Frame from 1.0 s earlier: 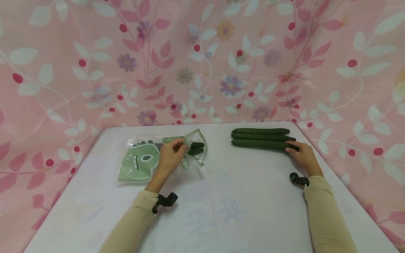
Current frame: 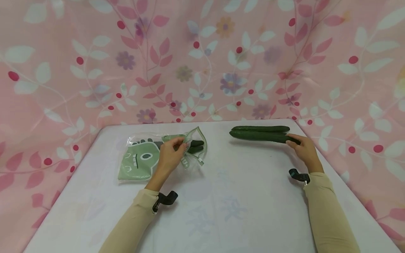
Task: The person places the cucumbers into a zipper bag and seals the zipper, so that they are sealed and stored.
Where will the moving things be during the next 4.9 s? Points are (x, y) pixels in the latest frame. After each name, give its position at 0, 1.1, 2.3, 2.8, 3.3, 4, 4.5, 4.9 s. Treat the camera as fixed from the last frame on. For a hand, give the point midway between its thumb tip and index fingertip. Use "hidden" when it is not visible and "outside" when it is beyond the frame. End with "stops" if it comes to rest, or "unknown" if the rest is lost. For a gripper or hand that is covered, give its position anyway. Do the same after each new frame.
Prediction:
green cucumber: (263, 136) (248, 134) (228, 139) (220, 140) (213, 141) (202, 144) (195, 146) (193, 146)
right hand: (287, 138) (272, 135) (252, 138) (244, 138) (236, 139) (224, 141) (216, 143) (212, 145)

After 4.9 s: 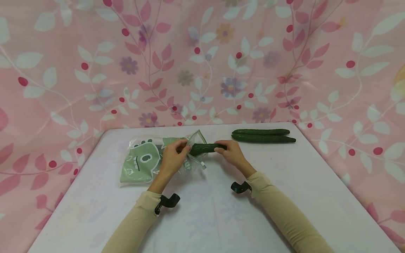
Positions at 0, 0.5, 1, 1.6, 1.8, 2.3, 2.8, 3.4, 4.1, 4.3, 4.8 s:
green cucumber: (194, 148) (193, 150) (194, 153) (197, 156) (197, 156) (196, 156) (196, 157) (195, 155) stops
right hand: (212, 147) (205, 148) (203, 153) (216, 157) (216, 156) (213, 154) (205, 156) (197, 158) (224, 148) (235, 143) (254, 137)

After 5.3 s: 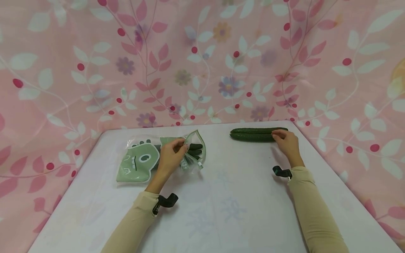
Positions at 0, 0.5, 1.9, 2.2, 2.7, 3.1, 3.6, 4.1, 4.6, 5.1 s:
green cucumber: (261, 138) (261, 137) (262, 141) (262, 141) (262, 142) (259, 141) (256, 138) (248, 139) (239, 140) (232, 140)
right hand: (273, 133) (282, 135) (286, 141) (284, 142) (283, 143) (281, 141) (278, 138) (271, 136) (262, 137) (255, 136)

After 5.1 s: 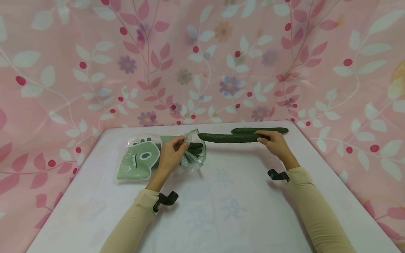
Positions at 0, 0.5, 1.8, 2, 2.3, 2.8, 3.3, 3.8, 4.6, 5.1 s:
green cucumber: (232, 138) (222, 140) (211, 141) (209, 143) (202, 142) (195, 141) stops
right hand: (255, 136) (245, 137) (234, 137) (233, 138) (226, 138) (217, 137) (211, 138) (209, 141) (217, 142) (209, 139)

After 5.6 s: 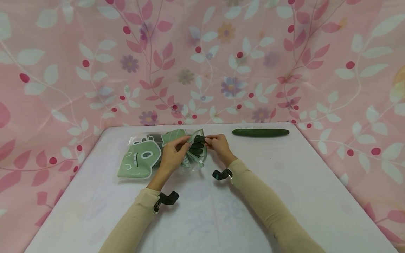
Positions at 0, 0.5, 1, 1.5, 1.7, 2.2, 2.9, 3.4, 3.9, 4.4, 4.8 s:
right hand: (203, 139) (197, 138) (196, 137) (211, 140) (217, 140) (237, 135) (264, 131) (274, 130) (278, 131) (279, 135) (280, 138)

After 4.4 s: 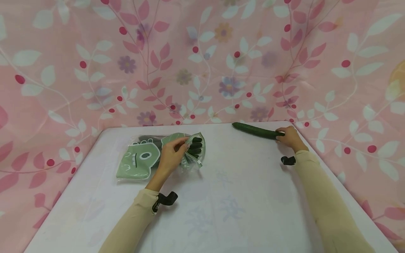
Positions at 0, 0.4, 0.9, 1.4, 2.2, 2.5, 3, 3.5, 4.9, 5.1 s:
green cucumber: (259, 132) (261, 132) (262, 133) (264, 134) (263, 131) (261, 129) (255, 133) (249, 138) (230, 148) (225, 148)
right hand: (277, 134) (278, 137) (279, 138) (281, 139) (281, 136) (280, 134) (275, 137) (270, 141) (251, 147) (247, 147)

